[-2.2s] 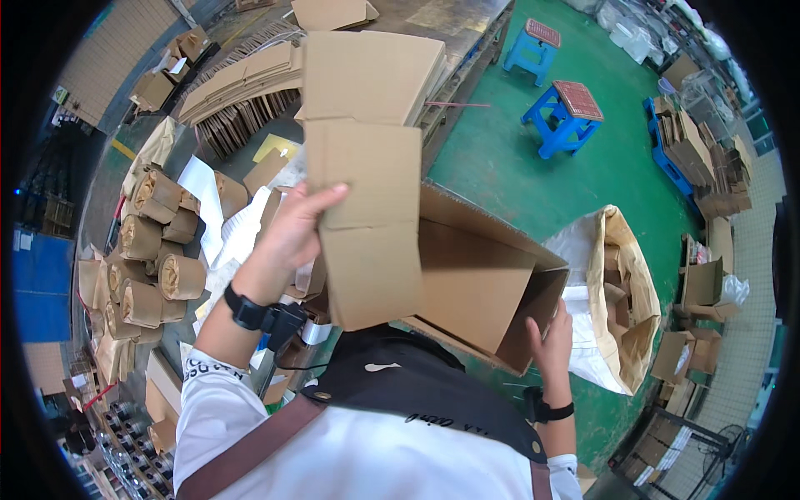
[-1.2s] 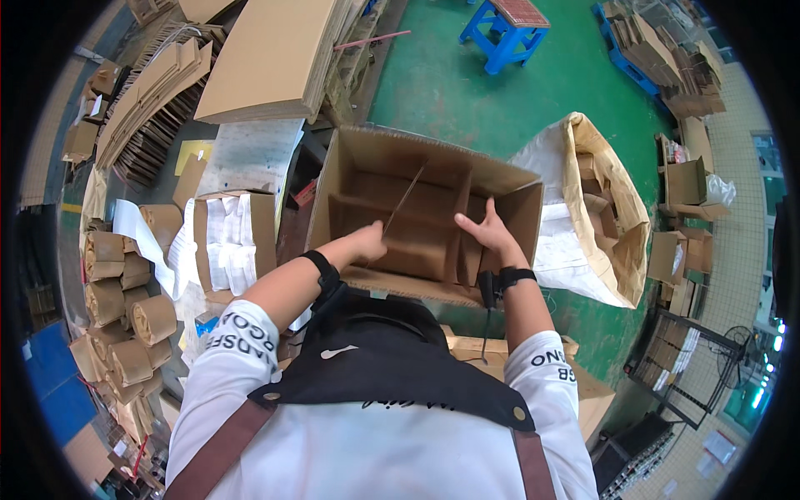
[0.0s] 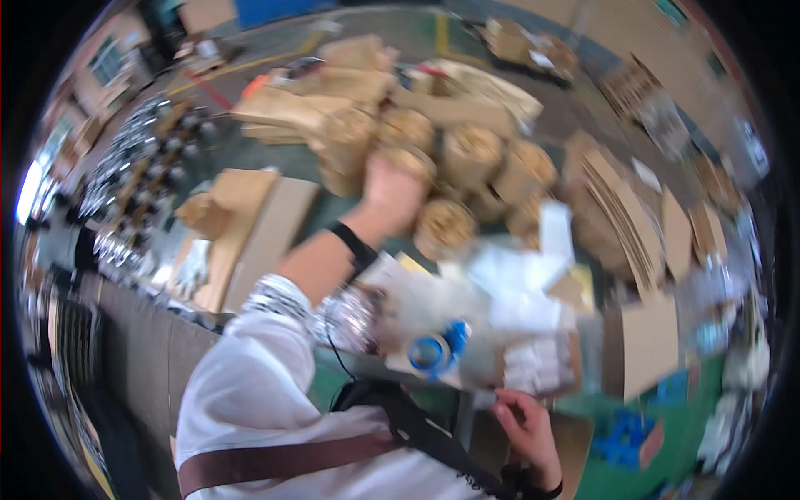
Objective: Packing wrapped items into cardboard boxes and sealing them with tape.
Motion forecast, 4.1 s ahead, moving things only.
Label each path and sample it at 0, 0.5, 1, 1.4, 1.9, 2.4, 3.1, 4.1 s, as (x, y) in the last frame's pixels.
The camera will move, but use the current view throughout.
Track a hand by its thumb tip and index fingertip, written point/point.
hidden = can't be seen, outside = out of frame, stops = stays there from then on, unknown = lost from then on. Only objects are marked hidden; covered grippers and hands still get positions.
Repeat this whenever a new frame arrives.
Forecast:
brown paper-wrapped cylinder: (445, 230) (460, 244) (560, 485) (547, 440) (538, 434) stops
brown paper-wrapped cylinder: (404, 172) (418, 183) (422, 178) (578, 405) (515, 444) (516, 437) hidden (503, 439)
brown paper-wrapped cylinder: (525, 171) (525, 171) (525, 171) (525, 171) (525, 171) (525, 171) (535, 177) (543, 484)
brown paper-wrapped cylinder: (427, 221) (427, 221) (427, 221) (427, 221) (427, 221) (427, 221) (406, 212) (500, 286)
left hand: (414, 196)/(410, 187) (422, 215)/(420, 208) (420, 181)/(417, 168) (576, 425)/(585, 401) (508, 452)/(513, 450) (511, 468)/(515, 455) (415, 241)/(417, 220) (485, 307)/(489, 276)
right hand: (499, 408)/(501, 395) (449, 255)/(461, 248) (563, 494)/(561, 484) (533, 435)/(534, 440) (481, 466)/(484, 455) (505, 466)/(501, 459) (526, 186)/(537, 180) (548, 483)/(541, 484)

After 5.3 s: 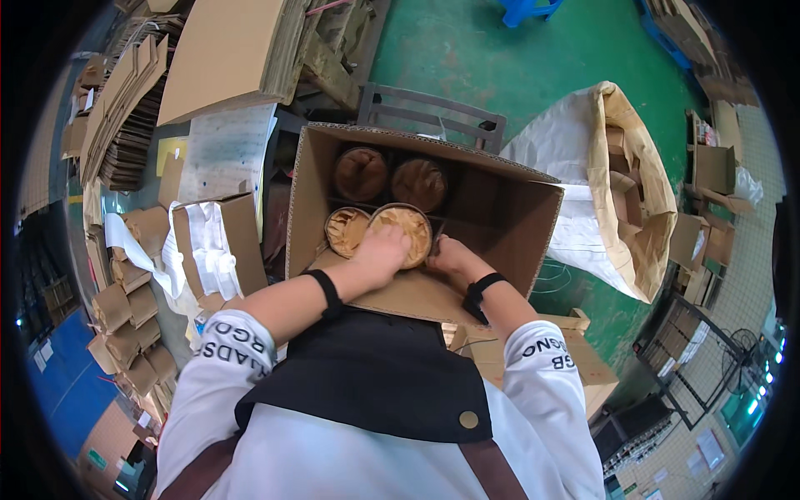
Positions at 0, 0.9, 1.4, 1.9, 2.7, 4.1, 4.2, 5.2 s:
large open cardboard box: (422, 222) (422, 222) (422, 222) (422, 222) (422, 222) (412, 220) (415, 223) (396, 213)
brown paper-wrapped cylinder: (150, 231) (150, 231) (148, 222) (132, 267) (478, 196) (467, 194) stops
brown paper-wrapped cylinder: (120, 246) (120, 246) (120, 246) (128, 233) (363, 249) (467, 249) stops
long white label strip: (144, 250) (151, 246) (175, 275) stops
left hand: (393, 264)/(403, 248) (169, 251)/(144, 257) (141, 278)/(132, 269) (134, 226)/(131, 232) (346, 289)/(330, 249) (299, 221)/(283, 195) (296, 236)/(282, 211) (196, 251)/(195, 234)
right hand: (428, 259)/(435, 243) (186, 315)/(189, 302) (162, 246)/(159, 237) (131, 272)/(138, 246) (476, 205)/(481, 200) (528, 253)/(533, 258) (529, 253)/(533, 259) (227, 221)/(231, 217)

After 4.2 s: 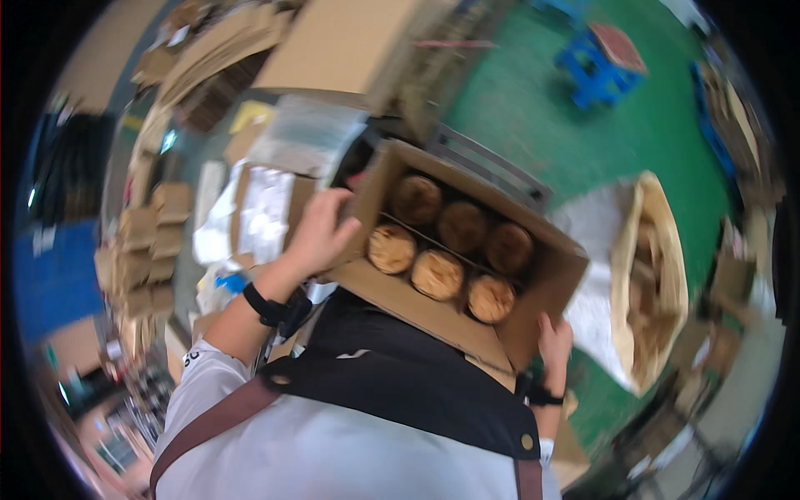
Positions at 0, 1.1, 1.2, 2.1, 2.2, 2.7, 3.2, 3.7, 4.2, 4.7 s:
small white wrapped packet: hidden (268, 210) (265, 207) (430, 226) (437, 209) (421, 201) stops
small white wrapped packet: hidden hidden hidden hidden hidden hidden (309, 246) (299, 240) (260, 242) (435, 266)
small white wrapped packet: hidden hidden hidden hidden hidden (318, 190) (225, 231) (269, 254) (252, 262) (384, 291)
left hand: (357, 226)/(354, 200) (262, 202)/(266, 188) (295, 213)/(292, 190) (287, 245)/(297, 242) (293, 216)/(293, 204) (315, 201)/(304, 179) (198, 219)/(218, 206) (236, 237)/(255, 234) (210, 241)/(251, 230) (385, 273)/(400, 276)
right hand: (545, 316)/(547, 323) (296, 191)/(301, 190) (290, 198)/(294, 197) (424, 224)/(430, 224) (431, 206)/(444, 202) (385, 188)/(390, 172) (313, 233)/(313, 219) (303, 247)/(299, 220) (249, 246)/(269, 223) (430, 263)/(432, 257)

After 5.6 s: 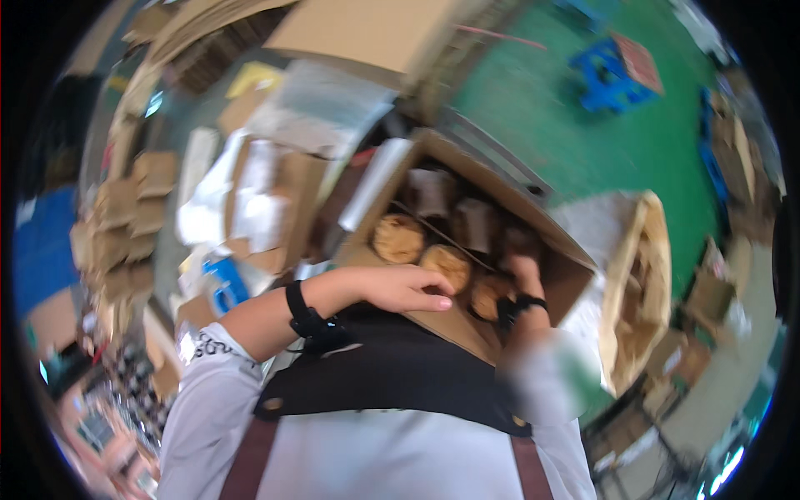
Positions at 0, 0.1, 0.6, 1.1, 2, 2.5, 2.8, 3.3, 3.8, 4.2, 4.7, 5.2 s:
small open cardboard box: (275, 204) (275, 204) (275, 204) (275, 204) (275, 204) (275, 204) (275, 204) (275, 204) (275, 204) (258, 216) (571, 205) hidden
small white wrapped packet: (259, 166) (259, 166) (274, 172) (288, 177) (409, 244) (392, 238) stops
small white wrapped packet: hidden hidden hidden (286, 205) (239, 246) (410, 253) (441, 263) (436, 270) stops
small white wrapped packet: (264, 222) (264, 222) (264, 222) (264, 222) (264, 222) (264, 222) (264, 222) (262, 224) (342, 269) (484, 283) stops
left hand: (438, 300)/(441, 287) (378, 270)/(382, 264) (295, 214)/(293, 212) (328, 195)/(321, 190) (224, 218)/(249, 219) (382, 238)/(396, 232) (282, 212)/(287, 202) (268, 247)/(264, 218) (295, 272)/(310, 208) (284, 284)/(275, 265) (489, 316)/(516, 296) (349, 287)/(336, 277)
right hand: (503, 238)/(513, 232) (500, 239)/(514, 233) (275, 173)/(269, 163) (306, 170)/(303, 156) (400, 240)/(410, 229) (404, 259)/(406, 233) (434, 273)/(456, 260) (407, 222)/(414, 200) (347, 296)/(354, 244) (482, 295)/(496, 281) (549, 308)/(557, 288) (636, 297)/(642, 276)

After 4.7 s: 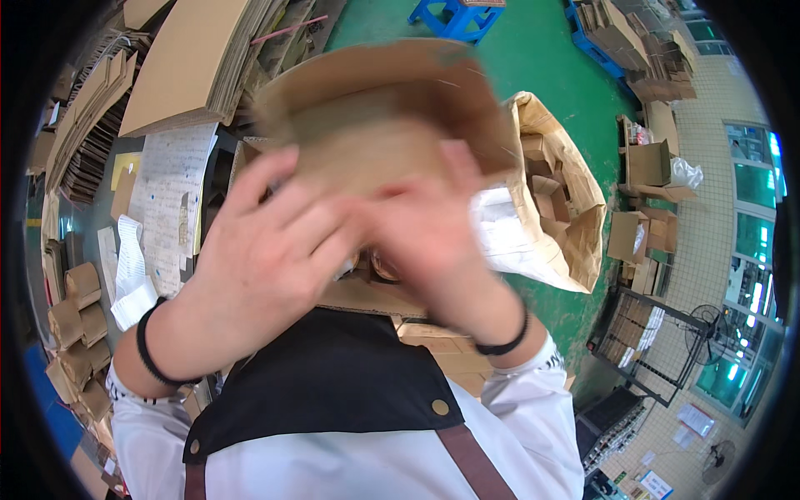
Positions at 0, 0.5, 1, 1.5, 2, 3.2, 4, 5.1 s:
long white label strip: (131, 275) (131, 275) (154, 265) (129, 247) (152, 258) (163, 257) (186, 245) (209, 241)
left hand: (315, 260)/(329, 229) (237, 295)/(228, 292) (136, 294)/(130, 306) (80, 273)/(90, 240) (128, 271)/(132, 241) (156, 279)/(150, 254) (180, 256)/(195, 239) (223, 271)/(215, 239)
right hand: (398, 233)/(376, 203) (532, 190)/(531, 169) (231, 284)/(218, 244) (128, 287)/(109, 230) (153, 275)/(140, 232) (297, 243)/(295, 230) (215, 251)/(209, 222) (255, 217)/(256, 189)

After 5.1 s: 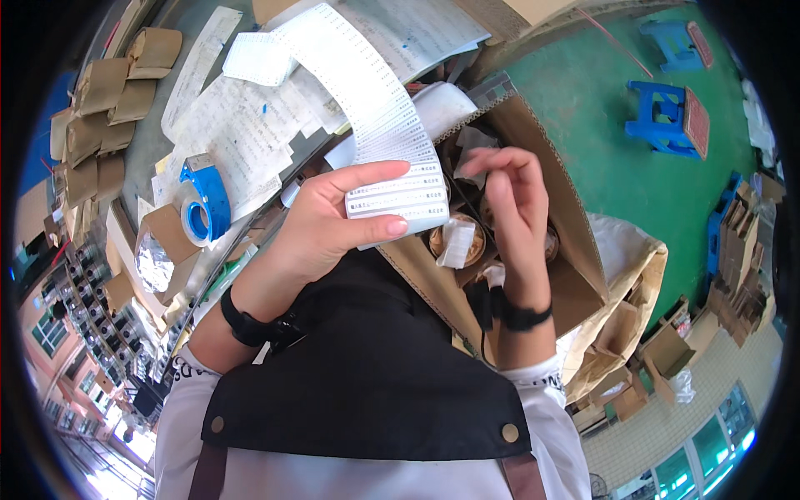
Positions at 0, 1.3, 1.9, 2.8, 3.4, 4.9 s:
long white label strip: (388, 156) (418, 177) (397, 170) (447, 218) (422, 188) (410, 180)
left hand: (396, 225)/(402, 166) (419, 253)/(426, 193) (368, 171)/(405, 174) (453, 292)/(469, 245) (427, 202)/(450, 202) (400, 175)/(430, 169)
right hand: (470, 190)/(489, 156) (482, 235)/(513, 200) (486, 248)/(484, 241) (482, 295)/(498, 246) (530, 264)/(531, 256) (504, 283)/(512, 276)

